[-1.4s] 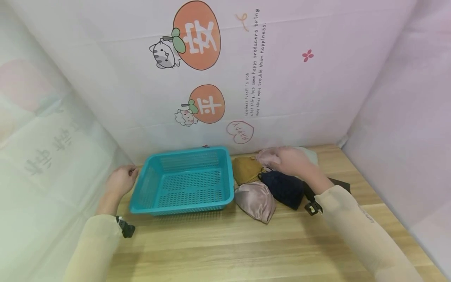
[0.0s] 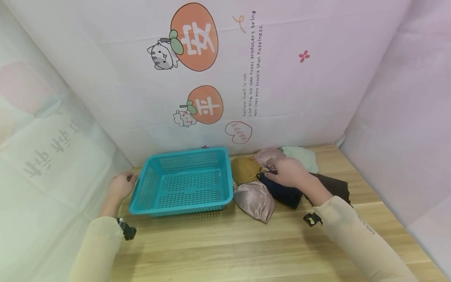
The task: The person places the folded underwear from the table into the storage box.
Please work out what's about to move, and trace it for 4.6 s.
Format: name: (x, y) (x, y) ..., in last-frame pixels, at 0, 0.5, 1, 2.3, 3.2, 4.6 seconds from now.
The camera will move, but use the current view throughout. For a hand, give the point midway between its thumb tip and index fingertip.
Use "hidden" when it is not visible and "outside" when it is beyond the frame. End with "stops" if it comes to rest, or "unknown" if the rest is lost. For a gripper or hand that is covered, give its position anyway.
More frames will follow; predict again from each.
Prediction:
right hand: (272, 173) (270, 174) (268, 177) (265, 188) (264, 193) (258, 199)

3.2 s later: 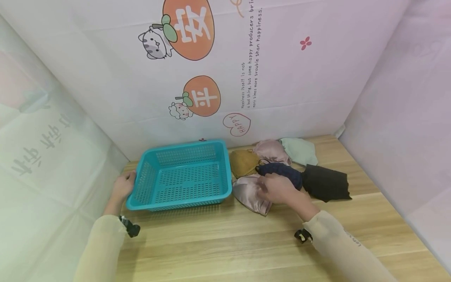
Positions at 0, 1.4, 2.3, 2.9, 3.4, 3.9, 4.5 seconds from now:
pale pink satin folded bra: (252, 193) (249, 194) (249, 195) (252, 191) (248, 165) (232, 158) (223, 155)
right hand: (263, 188) (257, 193) (258, 197) (266, 196) (257, 166) (245, 163) (236, 160)

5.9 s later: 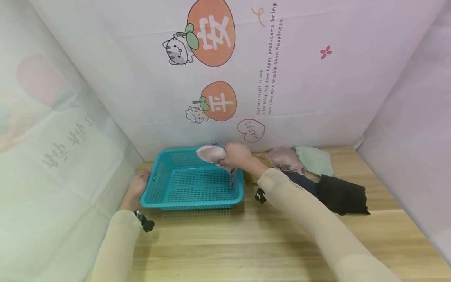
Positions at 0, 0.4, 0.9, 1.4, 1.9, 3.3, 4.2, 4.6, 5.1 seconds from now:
pale pink satin folded bra: (215, 156) (213, 157) (218, 176) stops
right hand: (227, 161) (225, 160) (223, 159) (229, 159) (233, 159) (244, 154) (253, 154) (256, 156) (260, 159)

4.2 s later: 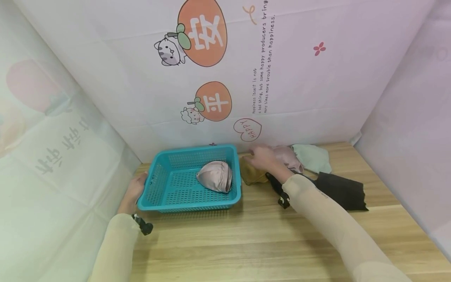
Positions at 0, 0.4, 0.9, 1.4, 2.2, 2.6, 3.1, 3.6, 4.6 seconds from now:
mustard yellow folded bra: (252, 172) (252, 172) (252, 172) (252, 172) (246, 166) (247, 166) (248, 166) (249, 166) (248, 157)
right hand: (250, 154) (253, 156) (257, 159) (257, 162) (258, 167) (257, 168) (258, 167) (258, 167) (260, 164)

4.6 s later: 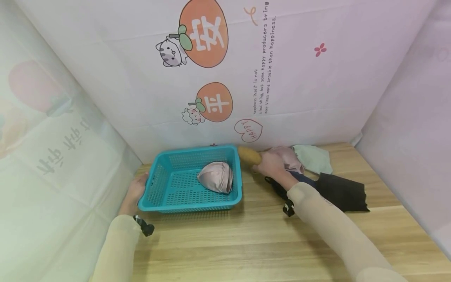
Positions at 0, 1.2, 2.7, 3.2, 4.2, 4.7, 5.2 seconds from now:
mustard yellow folded bra: (250, 157) (253, 151) (244, 147) (237, 149) (218, 160) (208, 167) (202, 175)
right hand: (261, 165) (267, 161) (256, 158) (248, 158) (233, 169) (224, 175) (212, 178)

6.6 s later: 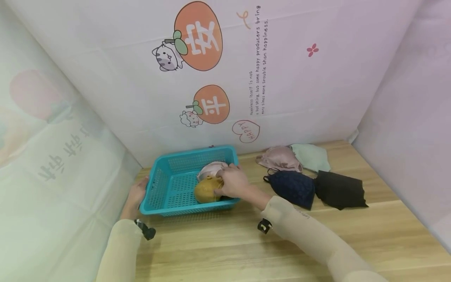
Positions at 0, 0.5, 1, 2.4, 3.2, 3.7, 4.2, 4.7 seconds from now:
right hand: (219, 185) (225, 182) (230, 180) (249, 178) (258, 177) (264, 176) (274, 174) (287, 174)

